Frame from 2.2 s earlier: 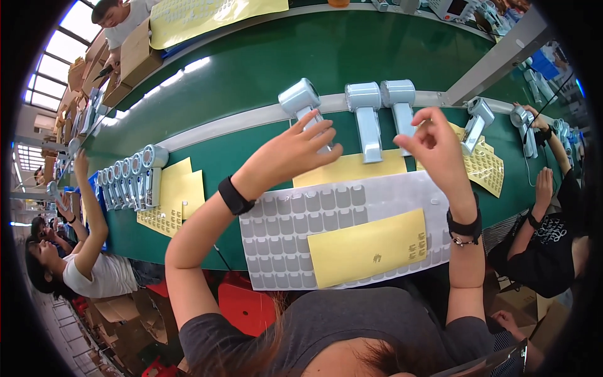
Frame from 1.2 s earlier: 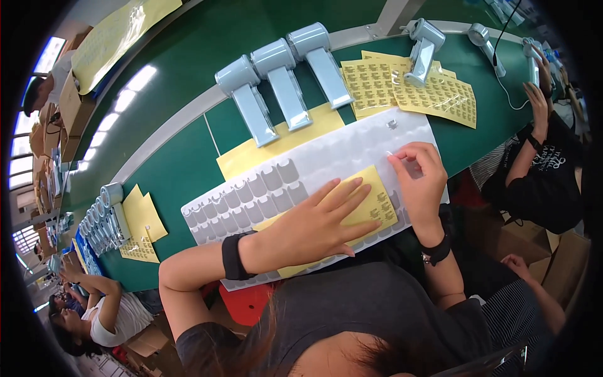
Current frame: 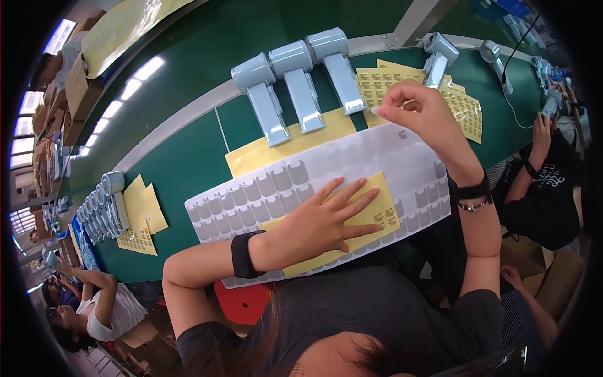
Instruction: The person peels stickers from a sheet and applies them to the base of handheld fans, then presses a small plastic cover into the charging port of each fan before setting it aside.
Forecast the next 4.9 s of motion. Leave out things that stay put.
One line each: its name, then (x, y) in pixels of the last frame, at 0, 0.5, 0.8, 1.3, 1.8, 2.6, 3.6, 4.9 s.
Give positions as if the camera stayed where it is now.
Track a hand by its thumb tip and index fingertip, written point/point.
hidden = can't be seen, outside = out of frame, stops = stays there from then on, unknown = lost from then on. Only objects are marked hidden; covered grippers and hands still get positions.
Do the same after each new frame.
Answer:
right hand: (379, 112)/(386, 111) (356, 98)/(363, 96) (384, 127)/(394, 125) (395, 208)/(402, 203) (397, 213)/(403, 207) (401, 201)/(406, 192) (399, 174)/(406, 169) (352, 139)/(359, 137)

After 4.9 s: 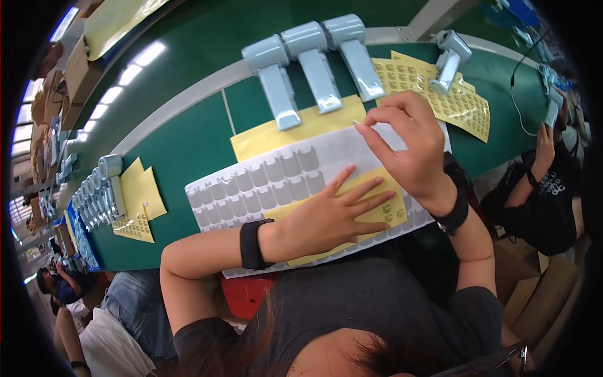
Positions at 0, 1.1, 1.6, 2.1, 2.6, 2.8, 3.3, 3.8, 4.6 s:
light blue handheld fan: (273, 79) (273, 79) (273, 79) (273, 79) (283, 68) (286, 40) outside stops
light blue handheld fan: (314, 65) (314, 65) (314, 65) (314, 65) (313, 51) (310, 25) outside stops
light blue handheld fan: (354, 55) (354, 55) (354, 55) (354, 55) (340, 35) (329, 10) outside stops
light blue handheld fan: (114, 180) (114, 180) (114, 180) (114, 180) (114, 180) (114, 180) (114, 180) (114, 180) (160, 122)
light blue handheld fan: hidden hidden hidden hidden hidden hidden (109, 182) (109, 182) (145, 134)
light blue handheld fan: hidden hidden hidden hidden hidden hidden (98, 193) (98, 193) (124, 138)
left hand: (355, 245)/(388, 231) (358, 238)/(391, 229) (304, 212)/(325, 189) (273, 143)/(288, 122) (302, 53)/(284, 23) (299, 25)/(285, 5) (283, 11)/outside (127, 181)/(107, 185) (176, 148)/(143, 139)
right hand: (368, 128)/(375, 126) (393, 160)/(400, 151) (300, 105)/(307, 101) (302, 110)/(310, 102) (308, 54)/(331, 0) (307, 25)/outside outside (367, 6)/outside (362, 58)/(361, 21)

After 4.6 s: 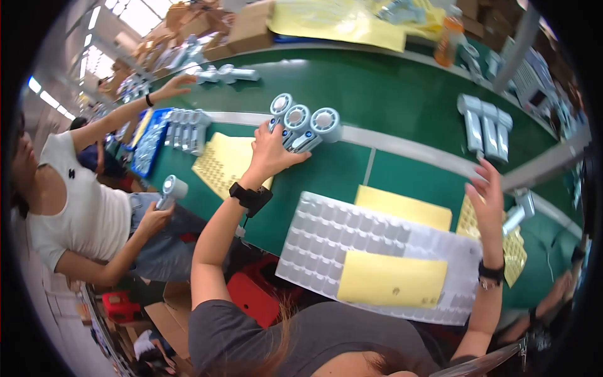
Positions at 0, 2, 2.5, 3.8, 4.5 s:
light blue handheld fan: (316, 131) (450, 187) (452, 183) (469, 233) (475, 236)
light blue handheld fan: (292, 127) (437, 181) stops
light blue handheld fan: (277, 115) (419, 163) stops
grey label sticker: hidden hidden hidden (491, 261) (481, 245)
left hand: (305, 157)/(283, 128) (392, 290)/(412, 285) (434, 214)/(453, 218) (464, 254)/(483, 225) (468, 265)/(487, 231)
right hand: (468, 187)/(480, 160) (429, 282)/(438, 280) (479, 296)/(484, 287) (497, 259)/(508, 246) (489, 245)/(507, 232)

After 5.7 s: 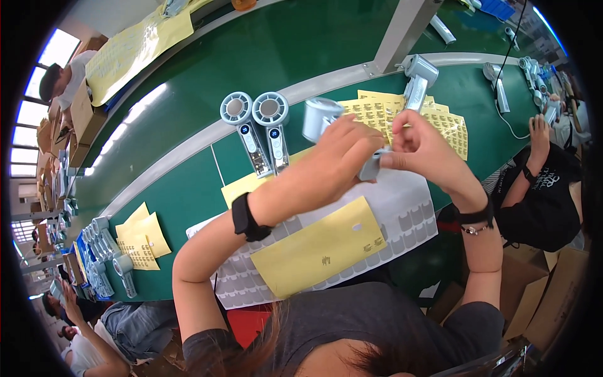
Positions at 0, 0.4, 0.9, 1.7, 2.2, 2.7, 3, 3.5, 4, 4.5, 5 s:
light blue handheld fan: (339, 135) (318, 108) stops
light blue handheld fan: (274, 131) (274, 131) (274, 131) (273, 125) (308, 167) (310, 179) (311, 179) (312, 178) (279, 136) (283, 119) (283, 119)
light blue handheld fan: (244, 130) (244, 130) (244, 130) (244, 130) (244, 130) (244, 130) (244, 130) (244, 130) (244, 130) (244, 130) (226, 125)
left hand: (369, 173)/(380, 138) (325, 152)/(351, 138) (264, 170)/(290, 160) (266, 122)/(257, 93) (335, 190)/(321, 149) (344, 223)/(331, 165) (344, 222)/(333, 166) (344, 219)/(334, 166) (326, 173)/(333, 153) (256, 153)/(272, 140) (240, 155)/(260, 140)
right hand: (381, 154)/(396, 128) (418, 203)/(418, 200) (414, 222)/(415, 213) (411, 220)/(415, 217) (393, 207)/(402, 196) (340, 185)/(364, 145) (343, 189)/(366, 147) (339, 190)/(368, 150) (376, 163)/(391, 147) (397, 230)/(392, 223) (391, 234)/(392, 231)

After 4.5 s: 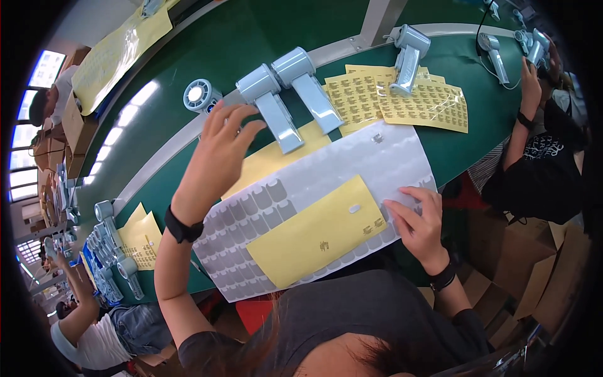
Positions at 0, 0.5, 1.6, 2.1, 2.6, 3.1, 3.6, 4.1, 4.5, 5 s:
light blue handheld fan: (209, 111) (208, 119) (217, 164) (216, 162) (224, 157) (226, 152) (234, 126) (239, 135) stops
nearly empty yellow sticker sheet: (318, 232) (318, 232) (318, 232) (318, 232) (318, 232) (318, 232) (318, 232) (298, 212) stops
grey label sticker: hidden hidden (368, 146) (277, 156) (273, 154) (274, 161) hidden hidden hidden hidden
left hand: (244, 142)/(259, 126) (230, 145)/(248, 128) (295, 178)/(281, 126) (280, 184)/(280, 129) (281, 182)/(281, 129) (289, 170)/(284, 140) (272, 170)/(281, 155) (328, 252)/(353, 219) (327, 252)/(355, 224) (328, 253)/(357, 229)
right hand: (400, 212)/(394, 205) (393, 215)/(394, 212) (373, 133)/(383, 108) (283, 148)/(301, 102) (280, 148)/(302, 105) (279, 147)/(303, 104) (362, 186)/(373, 180) (347, 187)/(351, 177) (366, 193)/(370, 187) (363, 212)/(366, 208)

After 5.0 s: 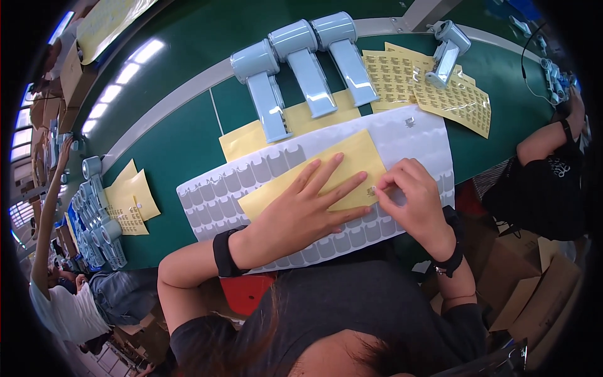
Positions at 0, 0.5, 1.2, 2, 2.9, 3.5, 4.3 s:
right hand: (380, 194)/(384, 190) (384, 91)/(388, 92) (374, 89)/(382, 87) (393, 180)/(399, 175) (333, 95)/(343, 90) (356, 112)/(364, 106) (365, 173)/(391, 117)

